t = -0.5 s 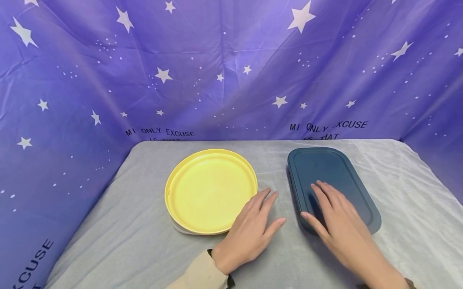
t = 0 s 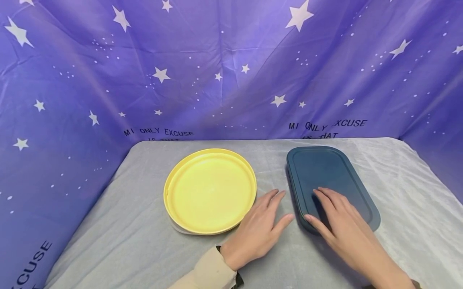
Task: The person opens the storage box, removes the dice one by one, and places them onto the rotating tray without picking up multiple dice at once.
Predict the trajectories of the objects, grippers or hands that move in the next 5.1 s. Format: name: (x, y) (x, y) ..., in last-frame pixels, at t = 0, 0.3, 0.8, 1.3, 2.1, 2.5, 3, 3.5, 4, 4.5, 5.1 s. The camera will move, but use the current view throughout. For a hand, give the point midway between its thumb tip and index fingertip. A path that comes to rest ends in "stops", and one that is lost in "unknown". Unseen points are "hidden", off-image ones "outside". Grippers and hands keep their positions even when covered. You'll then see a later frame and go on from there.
left hand: (293, 203) (297, 202) (300, 200) stops
right hand: (313, 205) (314, 208) (314, 215) (313, 217) (312, 217) (314, 217) (315, 217) (315, 217) (315, 217) (318, 215) (321, 212)

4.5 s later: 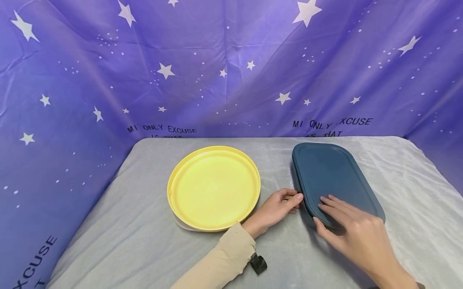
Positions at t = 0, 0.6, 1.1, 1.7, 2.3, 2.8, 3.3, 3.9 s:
dark teal box lid: (337, 183) (338, 180) (340, 177) (346, 172) (352, 171) (357, 168) (362, 167) (373, 167)
right hand: (323, 213) (327, 210) (336, 205) (355, 197) (372, 192) (379, 189) (397, 188) (412, 189)

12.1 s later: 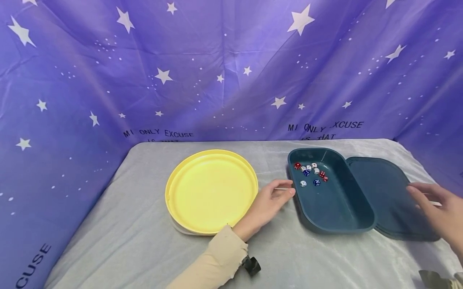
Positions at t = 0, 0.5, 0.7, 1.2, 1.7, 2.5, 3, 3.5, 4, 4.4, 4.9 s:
left hand: (299, 187) (281, 181) (268, 177) (239, 172) (213, 172) (180, 177) (167, 179) (169, 187) (169, 193) stops
right hand: (417, 189) (388, 178) (380, 175) (368, 168) (352, 162) (332, 158) (321, 155) (316, 154) (311, 159) (308, 173) (305, 182)

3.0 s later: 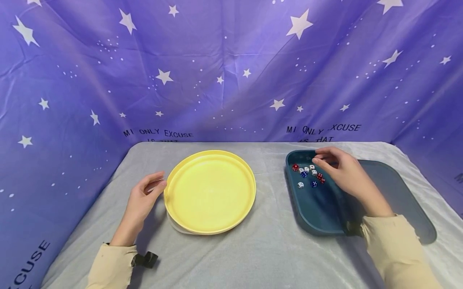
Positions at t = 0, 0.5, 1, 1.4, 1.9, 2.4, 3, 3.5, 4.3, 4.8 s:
white die: (301, 185) (301, 185) (301, 185) (301, 185) (301, 185) (300, 184) (300, 183) (301, 183) (301, 173) (296, 168)
left hand: (167, 178) (168, 186) (168, 192) stops
right hand: (318, 156) (313, 156) (308, 161) (305, 175) (302, 183) (302, 184) (304, 186) (304, 185) (305, 175) (299, 169)

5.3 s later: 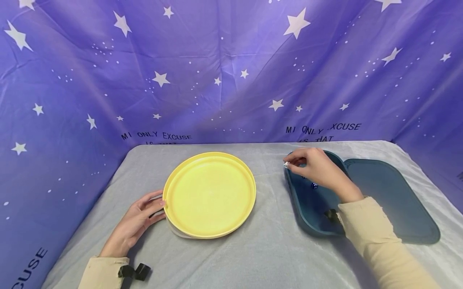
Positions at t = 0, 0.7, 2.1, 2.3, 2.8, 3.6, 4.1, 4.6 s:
white die: (287, 165) (271, 163) (240, 173) (237, 175) (232, 181) (231, 187) stops
right hand: (290, 165) (273, 164) (242, 174) (239, 176) (234, 182) (233, 188) (236, 182) (246, 174)

